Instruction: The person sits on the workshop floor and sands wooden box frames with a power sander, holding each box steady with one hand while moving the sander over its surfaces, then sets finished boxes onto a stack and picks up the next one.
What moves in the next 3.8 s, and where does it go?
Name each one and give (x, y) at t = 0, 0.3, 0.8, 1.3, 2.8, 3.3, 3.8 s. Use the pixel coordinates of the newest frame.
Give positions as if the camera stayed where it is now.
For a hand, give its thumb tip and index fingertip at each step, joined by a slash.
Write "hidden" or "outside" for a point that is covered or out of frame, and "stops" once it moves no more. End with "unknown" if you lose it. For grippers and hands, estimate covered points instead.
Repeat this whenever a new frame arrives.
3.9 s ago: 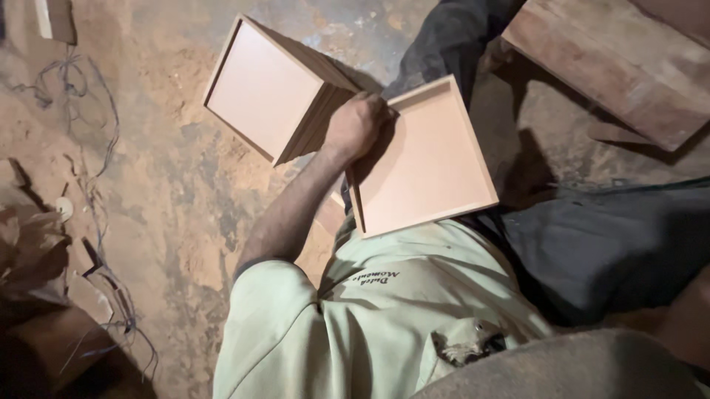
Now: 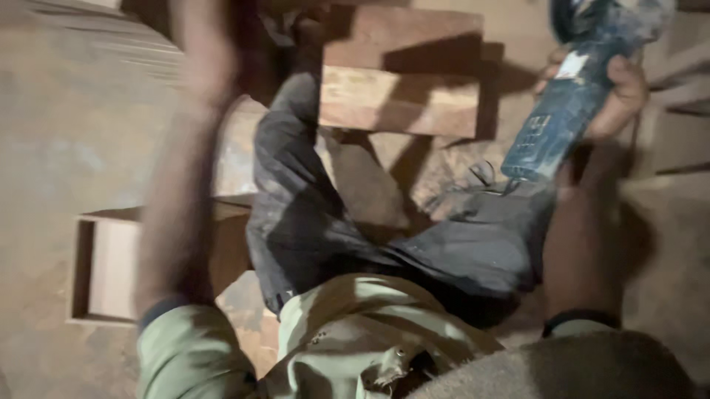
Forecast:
blue power sander: (577, 83) (550, 130) (533, 127) (540, 126) (500, 112) (514, 105) (527, 98)
shallow square wooden box frame: hidden (388, 81) (394, 93) (398, 95) hidden hidden (391, 90)
left hand: (243, 23)/outside (349, 101)/(344, 80) (350, 113)/(348, 87) (350, 110)/(348, 82) unknown
right hand: (614, 59)/(568, 52) (584, 98)/(547, 88) (552, 93)/(520, 89) (559, 84)/(528, 85) (517, 85)/(483, 78) unknown

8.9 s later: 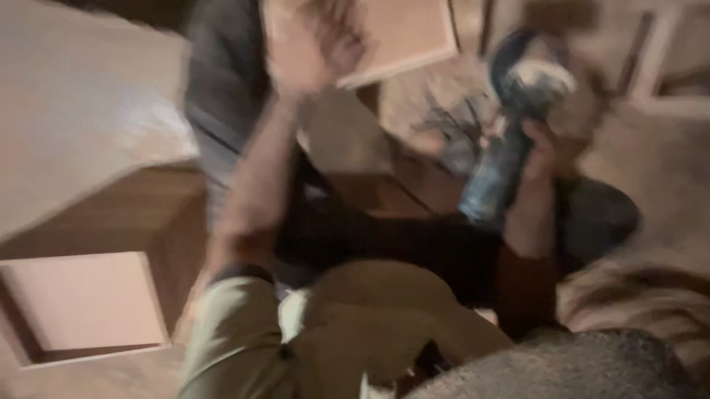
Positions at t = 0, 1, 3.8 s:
blue power sander: (513, 127) (486, 104) (610, 5)
shallow square wooden box frame: hidden (377, 17) outside
right hand: (527, 127)/(501, 120) (504, 109)/(471, 100) (635, 19)/outside

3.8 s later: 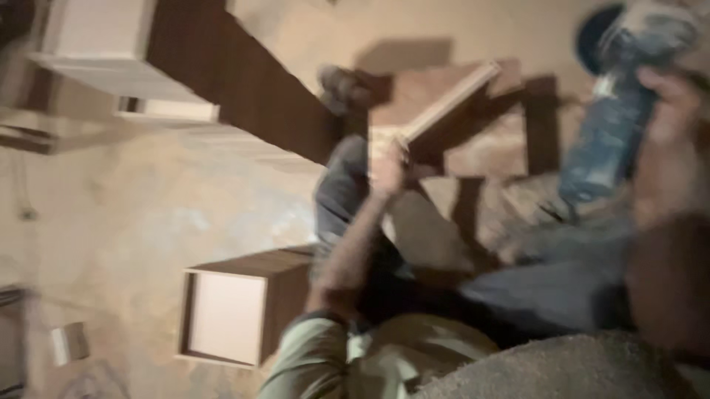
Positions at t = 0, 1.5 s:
blue power sander: (616, 100) (471, 152)
shallow square wooden box frame: (446, 111) (439, 143)
left hand: (399, 137)/(411, 130) (431, 159)/(406, 120)
right hand: (642, 104)/(626, 90) (472, 130)/(452, 127)

